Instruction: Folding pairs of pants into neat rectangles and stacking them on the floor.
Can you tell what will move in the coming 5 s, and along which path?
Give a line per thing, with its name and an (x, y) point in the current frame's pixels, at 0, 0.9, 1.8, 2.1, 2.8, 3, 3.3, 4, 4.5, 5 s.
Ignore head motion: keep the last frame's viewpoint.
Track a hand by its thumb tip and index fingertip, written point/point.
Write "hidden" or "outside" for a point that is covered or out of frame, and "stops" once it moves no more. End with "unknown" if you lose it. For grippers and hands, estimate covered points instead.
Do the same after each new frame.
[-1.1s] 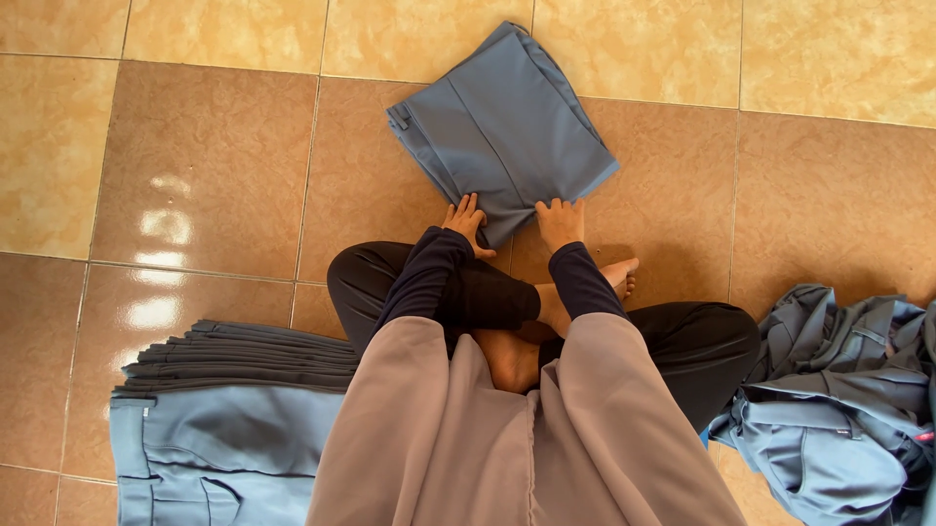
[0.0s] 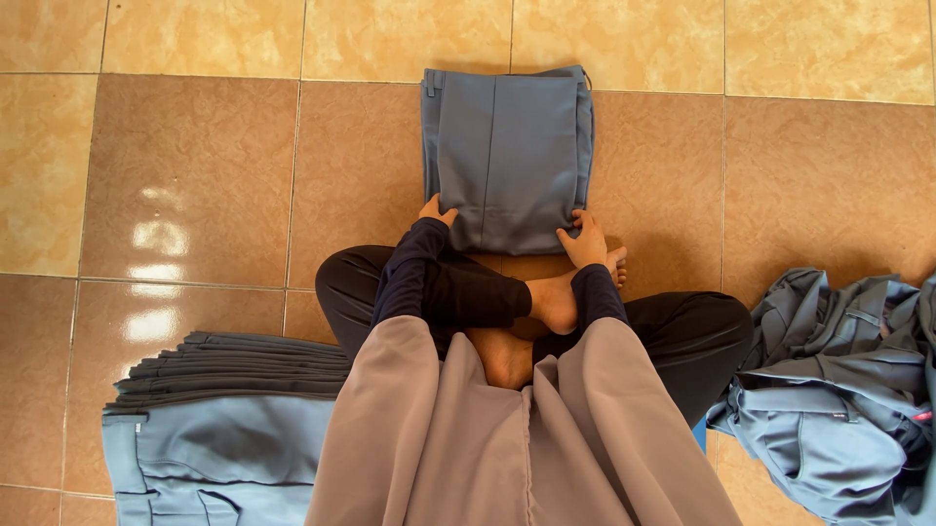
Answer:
folded blue-gray pants: (507, 158) (506, 159) (510, 155) (509, 155) (526, 157) (598, 142) (630, 107) (531, 157) stops
left hand: (458, 207)/(437, 192) (459, 205)/(442, 193) (456, 216)/(432, 207) (453, 210)/(427, 199) (470, 220)/(464, 196) (466, 208)/(463, 195) (462, 205)/(460, 196) (476, 228)/(460, 227) (459, 203)/(447, 196) (470, 210)/(444, 211)
right hand: (558, 230)/(573, 213) (552, 237)/(571, 214) (563, 216)/(582, 209) (560, 217)/(591, 217) (570, 173)/(593, 186) (637, 140)/(646, 134) (539, 159)/(546, 147) (592, 194)/(607, 181) (581, 218)/(597, 202) (575, 221)/(598, 215)

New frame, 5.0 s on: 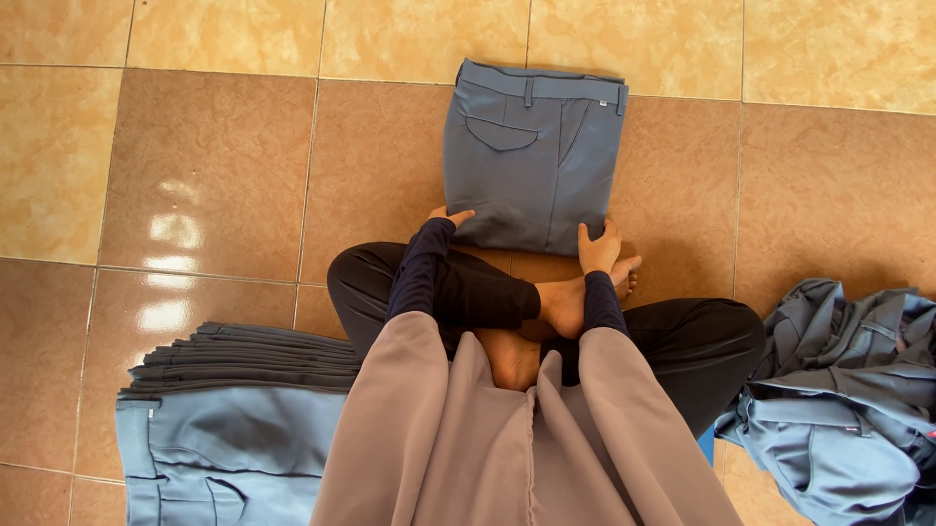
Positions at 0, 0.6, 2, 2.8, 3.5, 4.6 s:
folded blue-gray pants: (532, 158) (536, 157) (526, 155) (534, 158) (532, 156) (524, 183)
left hand: (477, 210)/(451, 211) (481, 210)/(465, 202) (477, 210)/(461, 203) (481, 211)/(460, 202) (465, 198)/(444, 200) (465, 197)/(448, 188)
right hand: (581, 224)/(605, 219) (566, 232)/(577, 204) (551, 214)/(544, 192) (565, 217)/(598, 211) (590, 205)/(603, 207) (577, 207)/(591, 228)

